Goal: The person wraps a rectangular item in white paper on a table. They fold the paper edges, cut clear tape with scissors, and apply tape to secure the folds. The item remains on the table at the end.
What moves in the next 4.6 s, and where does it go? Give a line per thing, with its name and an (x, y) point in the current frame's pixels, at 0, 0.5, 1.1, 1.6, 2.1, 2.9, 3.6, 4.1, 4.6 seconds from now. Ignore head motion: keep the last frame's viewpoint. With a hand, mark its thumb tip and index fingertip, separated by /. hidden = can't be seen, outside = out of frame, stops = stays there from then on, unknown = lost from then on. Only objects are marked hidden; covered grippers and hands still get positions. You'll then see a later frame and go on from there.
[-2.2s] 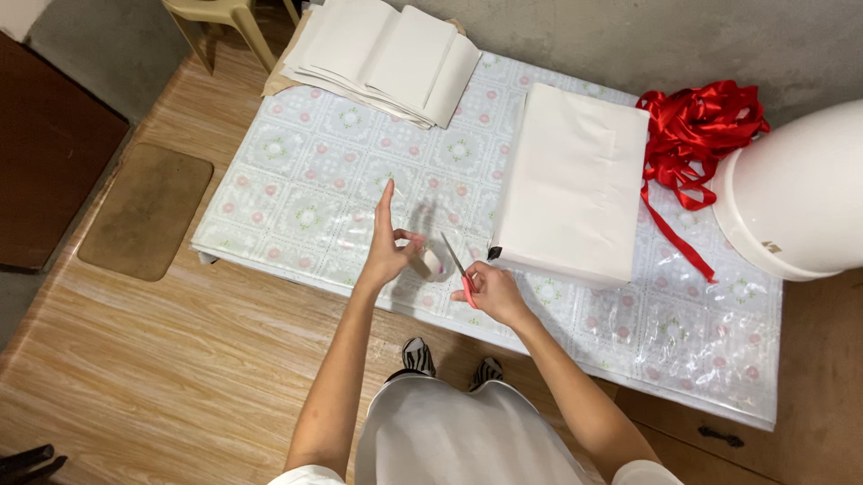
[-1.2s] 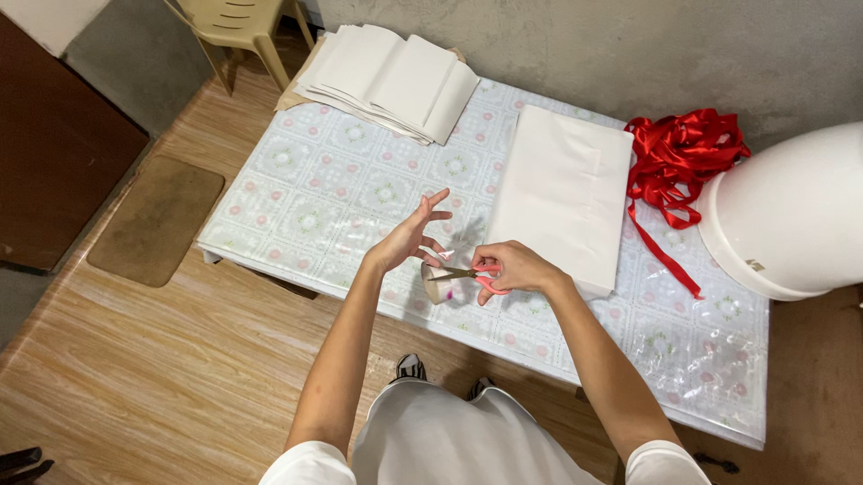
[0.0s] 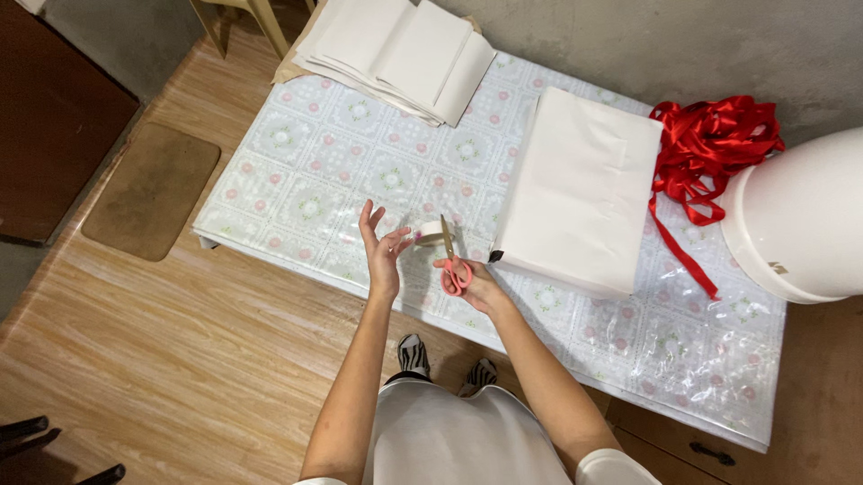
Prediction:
roll of clear tape: (431, 233) (439, 214) (472, 224) stops
strip of clear tape: (410, 238) (419, 250) (429, 252) (460, 261) (515, 280) (565, 284) (566, 258) stops
left hand: (394, 235)/(366, 202) (392, 242)/(369, 201) (406, 245)/(384, 203) (436, 260)/(415, 208) (494, 289)/(465, 233) (529, 298)/(496, 250) (528, 264)/(545, 240) (536, 261)/(560, 244) (530, 262)/(546, 245)
right hand: (455, 256)/(438, 267) (436, 260)/(458, 267) (452, 265)/(447, 260) (483, 262)/(468, 261) (515, 280)/(513, 280) (577, 310)/(610, 305) (587, 283)/(612, 277) stops

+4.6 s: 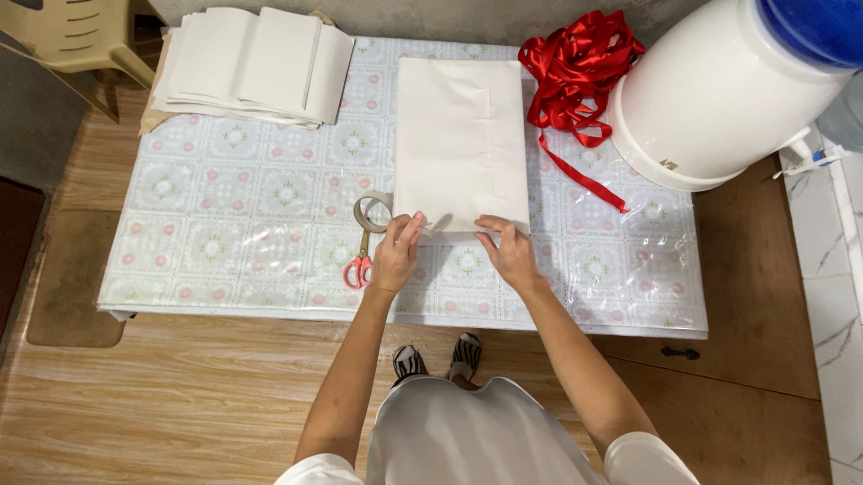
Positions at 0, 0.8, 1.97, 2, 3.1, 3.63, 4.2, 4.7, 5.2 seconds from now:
left hand: (419, 232)/(419, 214) (419, 231)/(420, 210) (414, 239)/(426, 218) (417, 240)/(425, 218) (416, 221)/(380, 210) (413, 238)/(370, 224) (413, 233)/(370, 234) (414, 231)/(376, 238) (415, 238)/(374, 256)

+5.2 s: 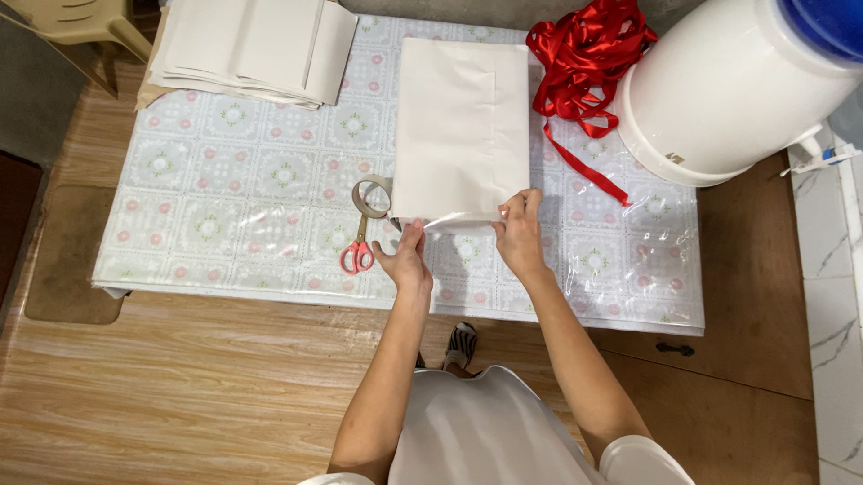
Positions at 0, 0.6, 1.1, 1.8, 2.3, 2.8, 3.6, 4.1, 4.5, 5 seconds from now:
left hand: (417, 226)/(375, 244) (411, 224)/(368, 236) (413, 224)/(379, 230) (415, 218)/(380, 230) (416, 220)/(386, 230) (412, 216)/(384, 229) (413, 215)/(381, 222) stops

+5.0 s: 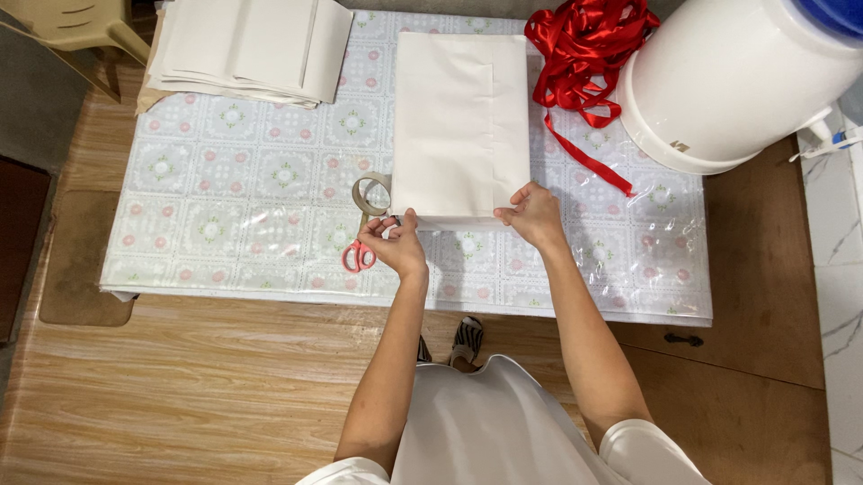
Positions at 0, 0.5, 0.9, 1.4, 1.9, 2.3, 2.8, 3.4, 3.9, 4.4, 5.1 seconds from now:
left hand: (411, 212)/(380, 218) (410, 212)/(378, 220) (408, 213)/(380, 220) (393, 214)/(378, 218) (438, 244)/(436, 241) (438, 220)/(419, 218) (430, 217)/(424, 206) (430, 220)/(434, 204) (416, 216)/(433, 211) (412, 219)/(432, 206) (409, 218)/(432, 208)
right hand: (495, 213)/(512, 203) (496, 217)/(512, 212) (470, 215)/(509, 219) (472, 228)/(473, 214) (476, 218)/(477, 216) (477, 219)/(476, 217) (481, 241)/(492, 199) (494, 221)/(495, 206) (502, 219)/(488, 210) (512, 217)/(495, 210) (513, 219)/(499, 212)

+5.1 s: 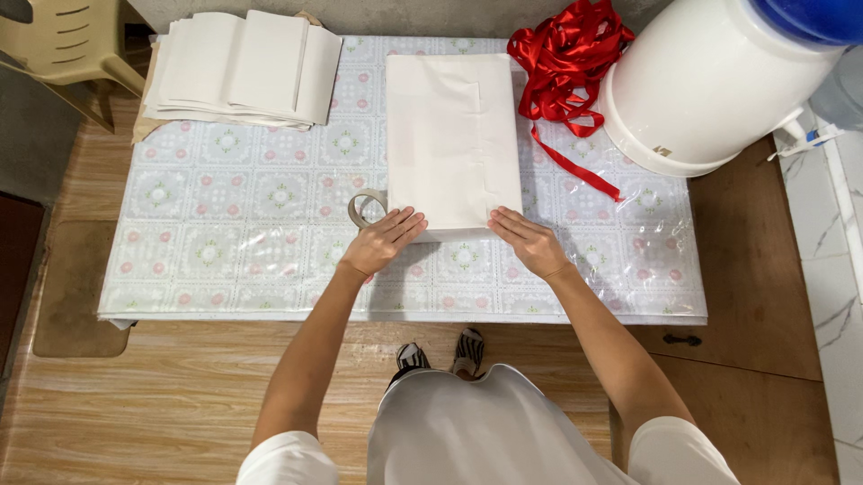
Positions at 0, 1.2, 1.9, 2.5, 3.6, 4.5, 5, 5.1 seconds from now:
left hand: (402, 232)/(424, 221) (422, 236)/(418, 232) (420, 239)/(419, 222) (400, 243)/(397, 221) (401, 236)/(386, 229) (402, 230)/(389, 209) (397, 230)/(382, 214) (397, 230)/(382, 214)
right hand: (503, 228)/(488, 222) (472, 233)/(485, 229) (477, 231)/(484, 217) (490, 235)/(487, 215) (508, 212)/(515, 199) (510, 227)/(517, 201) (505, 229)/(506, 208) (505, 227)/(506, 209)

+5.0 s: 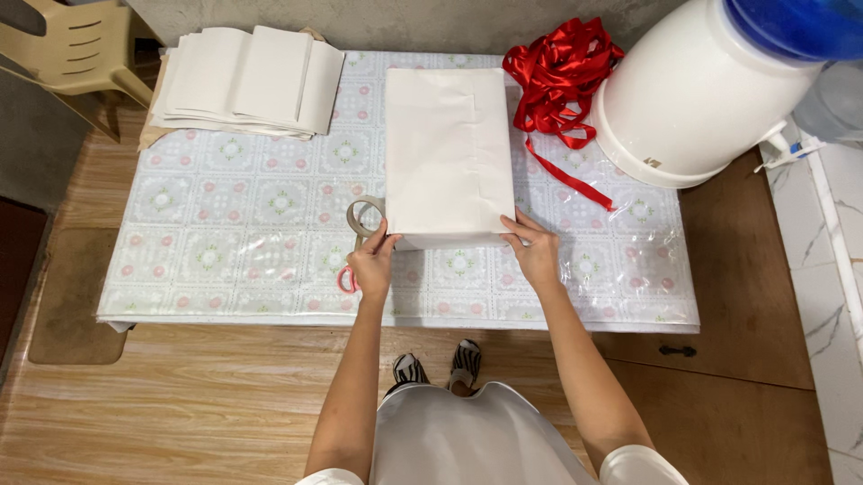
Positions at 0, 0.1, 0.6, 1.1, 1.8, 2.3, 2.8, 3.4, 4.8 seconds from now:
left hand: (397, 235)/(382, 219) (396, 235)/(383, 219) (397, 233)/(382, 218) (387, 213)/(386, 208) (401, 267)/(397, 238) (394, 266)/(401, 238) (389, 253)/(393, 235) (408, 223)/(404, 220) (403, 200)/(407, 190)
right hand: (503, 235)/(503, 215) (503, 234)/(503, 216) (502, 234)/(504, 217) (505, 229)/(514, 215) (518, 225)/(523, 209) (524, 230)/(529, 217) (533, 220)/(528, 212) (505, 207)/(523, 178) (522, 194)/(512, 179)

